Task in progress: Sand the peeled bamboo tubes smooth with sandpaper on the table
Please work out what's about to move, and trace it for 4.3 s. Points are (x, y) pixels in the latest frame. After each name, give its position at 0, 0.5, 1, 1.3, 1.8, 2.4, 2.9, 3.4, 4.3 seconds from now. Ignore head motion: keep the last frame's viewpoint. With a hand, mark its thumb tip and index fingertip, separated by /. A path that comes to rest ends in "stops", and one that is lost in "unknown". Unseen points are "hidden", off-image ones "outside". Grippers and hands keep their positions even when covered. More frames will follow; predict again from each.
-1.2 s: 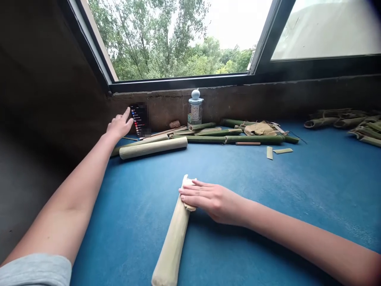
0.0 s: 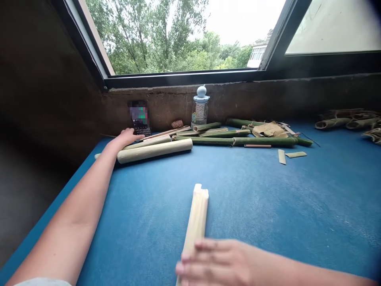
folded piece of sandpaper: hidden (196, 223) (195, 238) (194, 249) (192, 269) (194, 261) (197, 240) (198, 238) (195, 259)
left hand: (144, 136)/(136, 133) (143, 136)/(135, 132) (144, 136)/(135, 133) (143, 136)/(135, 133) (143, 136)/(135, 132) (144, 136)/(135, 131) (145, 134)/(138, 130) (152, 134)/(132, 127) (145, 134)/(138, 127)
right hand: (209, 270)/(186, 256) (206, 245)/(184, 237) (204, 281)/(179, 265) (204, 266)/(182, 254) (206, 256)/(183, 249) (205, 248)/(184, 241) (206, 239)/(186, 235) (202, 249)/(183, 242) (205, 248)/(185, 239)

